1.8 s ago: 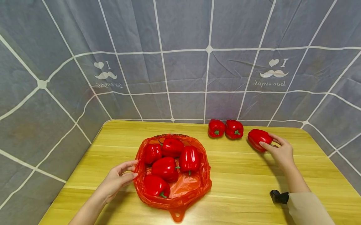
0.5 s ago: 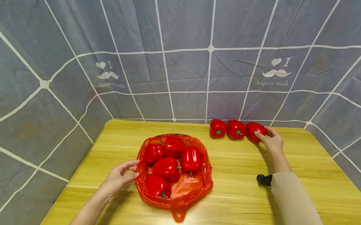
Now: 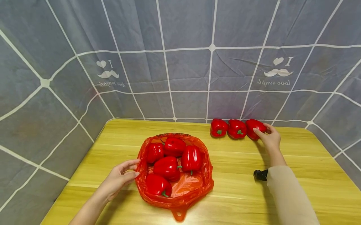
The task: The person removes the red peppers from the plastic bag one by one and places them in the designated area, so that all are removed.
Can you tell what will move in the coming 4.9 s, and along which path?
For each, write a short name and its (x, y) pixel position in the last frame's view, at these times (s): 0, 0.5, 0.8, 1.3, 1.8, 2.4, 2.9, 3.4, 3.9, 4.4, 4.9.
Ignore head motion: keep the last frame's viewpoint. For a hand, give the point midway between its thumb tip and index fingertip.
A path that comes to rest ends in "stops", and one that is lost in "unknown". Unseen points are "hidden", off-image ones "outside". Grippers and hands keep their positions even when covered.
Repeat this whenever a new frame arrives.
right hand: (258, 126) (261, 125) (264, 125) (257, 125) (234, 133) (208, 146) (195, 153) (192, 155) (188, 158) stops

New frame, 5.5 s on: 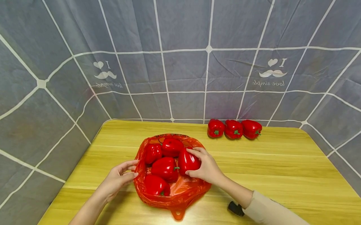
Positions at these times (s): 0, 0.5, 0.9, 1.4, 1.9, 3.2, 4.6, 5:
red bell pepper: (189, 161) (191, 160) (191, 159) (196, 153) (206, 148) (223, 148) (221, 146) (220, 145)
right hand: (184, 161) (186, 160) (187, 157) (194, 152) (204, 148) (221, 147) (218, 142) (218, 141)

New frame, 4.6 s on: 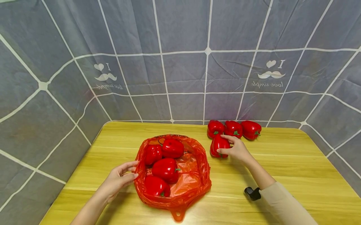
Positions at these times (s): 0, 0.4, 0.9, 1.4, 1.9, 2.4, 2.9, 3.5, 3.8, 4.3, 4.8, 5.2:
right hand: (218, 143) (218, 142) (220, 140) (219, 140) (207, 145) (194, 150) (179, 154) (169, 158) (167, 164) (167, 170) stops

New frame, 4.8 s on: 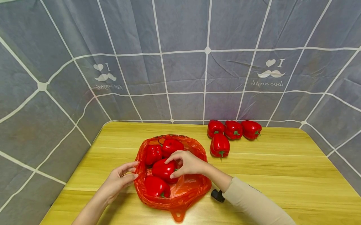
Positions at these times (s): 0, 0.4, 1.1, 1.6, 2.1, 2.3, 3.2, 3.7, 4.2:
red bell pepper: (165, 171) (165, 170) (169, 170) (173, 168) (180, 165) (183, 164) (200, 155) (211, 152) (220, 151)
right hand: (166, 171) (167, 171) (171, 171) (176, 170) (183, 167) (187, 166) (205, 157) (217, 155) (226, 152)

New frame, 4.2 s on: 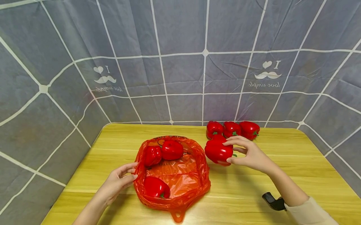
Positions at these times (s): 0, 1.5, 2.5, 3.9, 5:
red bell pepper: (219, 151) (242, 152) (242, 154) (237, 147) (237, 146)
right hand: (225, 152) (247, 153) (244, 153) (239, 146) (239, 140)

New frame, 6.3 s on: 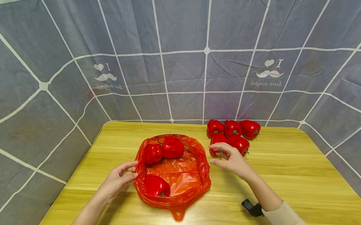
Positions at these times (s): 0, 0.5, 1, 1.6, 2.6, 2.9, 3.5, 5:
right hand: (208, 155) (194, 163) (181, 169) (167, 175) (155, 183) (154, 183) (153, 183) (156, 179)

